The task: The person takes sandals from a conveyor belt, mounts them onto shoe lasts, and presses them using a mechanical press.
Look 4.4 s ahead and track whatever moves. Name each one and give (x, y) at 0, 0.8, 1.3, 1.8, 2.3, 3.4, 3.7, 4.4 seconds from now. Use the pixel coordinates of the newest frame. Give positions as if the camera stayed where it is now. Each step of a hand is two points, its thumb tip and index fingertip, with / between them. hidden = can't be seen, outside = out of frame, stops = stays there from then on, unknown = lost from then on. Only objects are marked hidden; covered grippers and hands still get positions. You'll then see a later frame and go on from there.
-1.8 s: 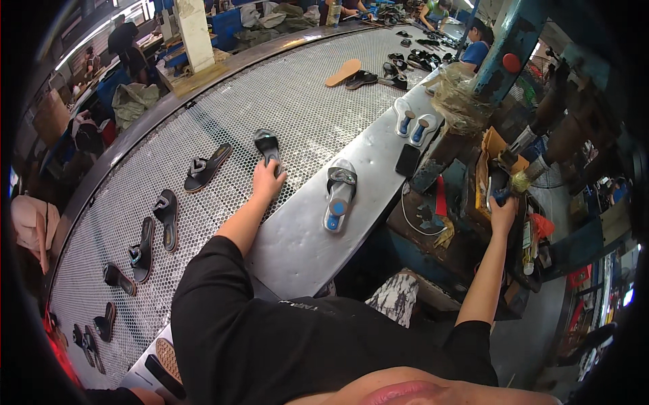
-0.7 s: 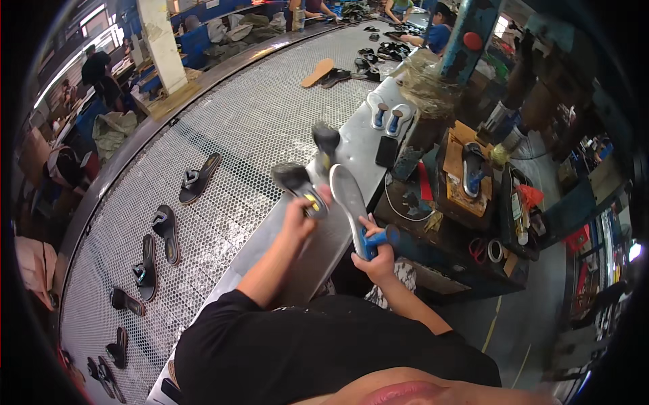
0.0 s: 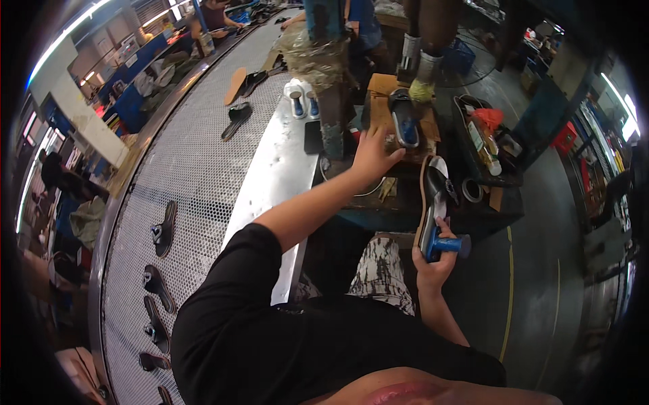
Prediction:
silver shoe last with blue-topped post: (437, 215) (406, 125) (415, 119) (408, 115) (404, 125) (404, 125) (404, 125) (384, 128)
silver shoe last with brown-topped post: (405, 120) (293, 198) (274, 208) (274, 218) (274, 218) (283, 224) (344, 214) (419, 186)
black slide sandal with buckle: (403, 110) (294, 189) (272, 198) (271, 207) (271, 207) (224, 144) (202, 117) (202, 117)
black slide sandal with buckle: (434, 200) (404, 115) (412, 111) (406, 106) (400, 115) (400, 115) (400, 115) (387, 119)
black slide sandal with buckle: (164, 229) (164, 229) (164, 229) (167, 218) (181, 223) (230, 199) (323, 205) (411, 169)
left hand: (402, 153)/(390, 133) (301, 232)/(288, 207) (276, 240)/(260, 217) (184, 202)/(173, 199) (201, 220)/(195, 206) (236, 199)/(245, 196) (348, 236)/(349, 218) (386, 156)/(380, 127)
right hand: (416, 248)/(438, 233) (389, 145)/(406, 123) (393, 138)/(418, 122) (392, 135)/(409, 126) (355, 169)/(379, 148) (285, 271)/(289, 252) (336, 264)/(349, 249) (408, 220)/(426, 207)

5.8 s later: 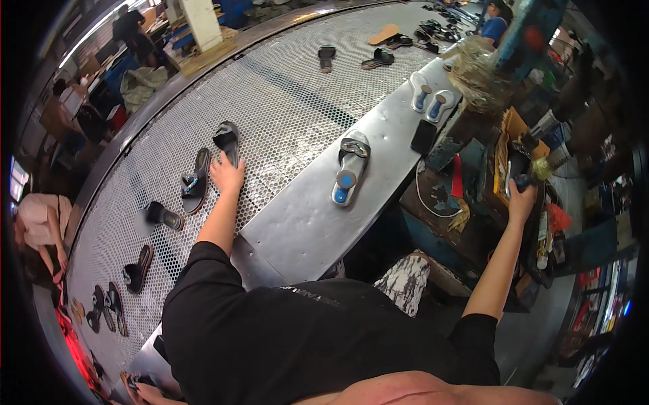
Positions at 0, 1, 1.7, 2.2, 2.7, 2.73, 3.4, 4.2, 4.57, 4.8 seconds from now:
silver shoe last with blue-topped post: (349, 172) (349, 172) (349, 172) (360, 174) (375, 191) (371, 198) (473, 179) (512, 189) (528, 190) (527, 193)
silver shoe last with brown-topped post: (517, 174) (431, 195) (388, 166) (383, 155) stops
black slide sandal with buckle: (352, 159) (352, 159) (352, 159) (358, 162) (341, 91) (325, 69) stops
black slide sandal with buckle: (518, 164) (432, 178) (353, 59) stops
black slide sandal with buckle: (227, 144) (381, 212) (325, 189) (305, 203) (324, 152) (326, 152) (475, 167) (513, 177) (528, 178) (527, 180)
left hand: (241, 164)/(220, 153) (376, 241)/(396, 218) (331, 212)/(333, 191) (309, 219)/(319, 202) (334, 157)/(346, 149) (336, 156)/(347, 152) (389, 253)/(402, 243) (340, 328)/(377, 335) (304, 363)/(335, 381) (296, 377)/(326, 395)
right hand: (511, 179)/(520, 182) (409, 232)/(432, 223) (381, 191)/(395, 174) (347, 204)/(365, 174) (372, 237)/(390, 220) (370, 244)/(388, 227) (450, 200)/(474, 188) (499, 200)/(524, 201) (519, 200)/(536, 204) (518, 202)/(535, 205)

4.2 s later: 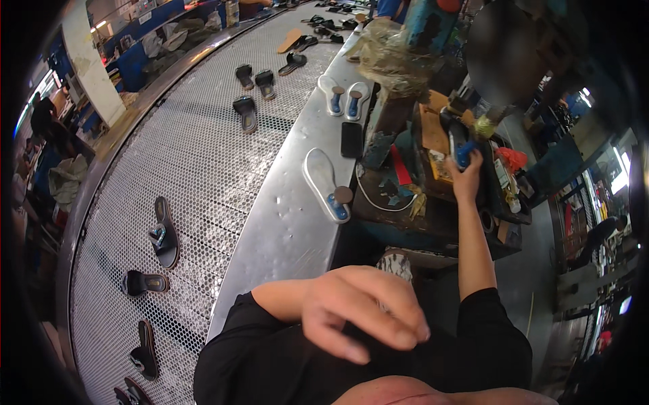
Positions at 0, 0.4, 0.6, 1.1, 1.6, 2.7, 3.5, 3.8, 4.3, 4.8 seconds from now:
silver shoe last with blue-topped post: (459, 144) (475, 139) (475, 141) (463, 148) (461, 150) (460, 152) (460, 153) stops
black slide sandal with buckle: (456, 134) (472, 129) (472, 131) (460, 137) stops
left hand: (366, 354)/(405, 346) outside outside outside outside (355, 403)/outside outside outside outside outside
right hand: (449, 158)/(474, 149) (469, 150)/(486, 146) (469, 153)/(486, 147) (455, 166)/(480, 156) stops

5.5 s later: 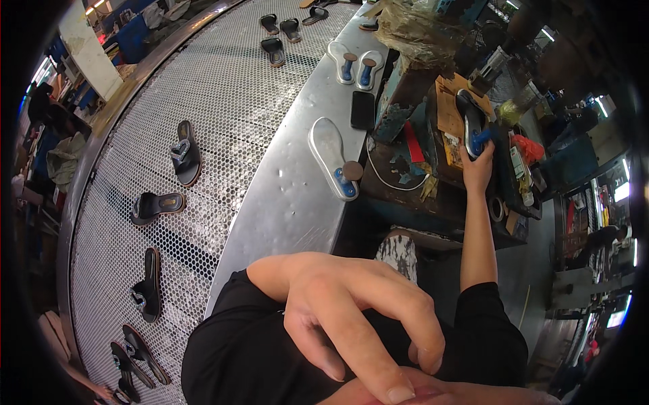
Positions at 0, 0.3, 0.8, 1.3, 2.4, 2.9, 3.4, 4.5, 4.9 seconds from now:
left hand: (356, 402)/outside (349, 401)/outside (323, 378)/(386, 401) (324, 384)/(382, 404) outside (343, 382)/outside (333, 386)/outside (346, 395)/outside (344, 384)/outside

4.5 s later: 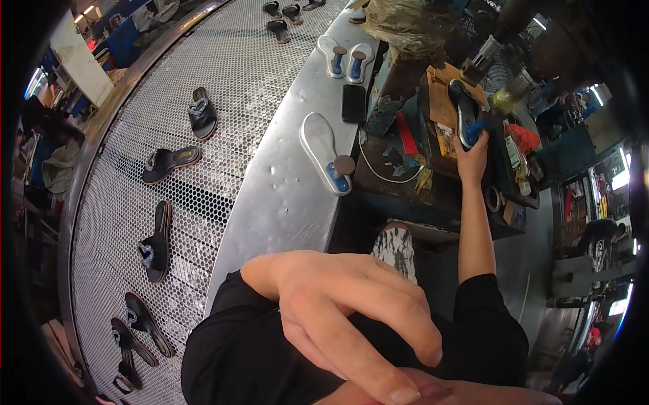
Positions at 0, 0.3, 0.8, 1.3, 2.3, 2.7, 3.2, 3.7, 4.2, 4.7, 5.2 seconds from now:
silver shoe last with blue-topped post: (467, 117) (468, 120) (469, 122) (464, 117) (482, 125) (477, 118) (454, 104) (403, 151) (350, 196) (449, 142) (448, 112)
black slide sandal with buckle: (464, 106) (465, 109) (466, 111) (461, 106) (480, 114) (475, 107) (452, 95) (395, 136) (254, 58) stops
black slide sandal with buckle: (202, 114) (202, 114) (202, 114) (202, 114) (224, 103) (262, 148) (247, 139) stops
black slide sandal with buckle: (171, 163) (171, 163) (171, 163) (171, 163) (171, 163) (171, 163) (201, 147) (280, 213) (355, 187) (466, 136) (449, 103)
left hand: (363, 376)/(401, 398) (359, 366)/(380, 395) (353, 397)/outside (357, 353)/(401, 354) (237, 121)/(220, 103) (250, 180)/(239, 148) (222, 151)/(204, 144) (319, 213)/(310, 176) (317, 159)/(327, 157) (401, 235)/(404, 209) (299, 196)/(298, 177)
right hand: (457, 137)/(485, 128) (458, 139)/(483, 130) (458, 141)/(486, 132) (451, 137)/(480, 126) (483, 138)/(495, 132) (467, 134)/(491, 127) (443, 123)/(462, 114) (399, 182)/(417, 162) (373, 251)/(390, 233) (438, 168)/(455, 150) (435, 128)/(453, 114)

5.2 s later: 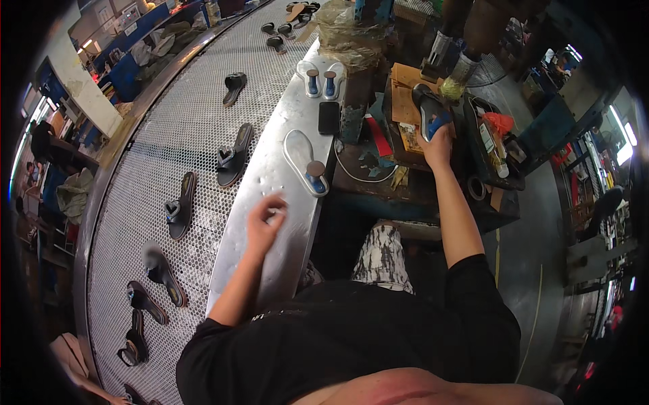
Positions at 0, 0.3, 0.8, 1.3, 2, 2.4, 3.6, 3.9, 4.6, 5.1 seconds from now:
silver shoe last with blue-topped post: (431, 115) (435, 106) (438, 93) (443, 125) (443, 125) (443, 125) (274, 200) (261, 204) (289, 188) (289, 188)
silver shoe last with brown-topped post: (305, 163) (305, 163) (305, 163) (309, 166) (319, 240) (391, 239) (443, 127) (426, 127) (447, 103) (438, 121)
black slide sandal with buckle: (234, 155) (241, 141) (227, 146) (183, 197) (183, 197) (183, 197) (183, 197) (183, 197) (211, 162) (192, 162)
black slide sandal with buckle: (428, 106) (431, 97) (433, 83) (440, 114) (440, 114) (440, 114) (272, 188) (258, 192) (287, 175) (287, 175)
black slide sandal with buckle: (182, 207) (182, 207) (182, 207) (201, 244) (288, 261) (391, 253) (447, 117) (422, 118) (443, 94) (435, 113)
left hand: (283, 214)/(282, 195) (245, 156)/(216, 137) (233, 164)/(202, 142) (228, 244)/(236, 234) (320, 243)/(321, 233) (404, 260)/(397, 235) (293, 234)/(273, 209) (275, 241)/(254, 215) (220, 185)/(195, 176) (164, 193)/(168, 183)
right hand: (419, 134)/(437, 117) (423, 123)/(446, 113) (435, 106)/(456, 101) (308, 183)/(310, 172) (334, 269)/(342, 267) (384, 295)/(404, 265) (432, 154)/(447, 123) (416, 155)/(431, 128) (441, 119)/(454, 109) (426, 142)/(449, 125)

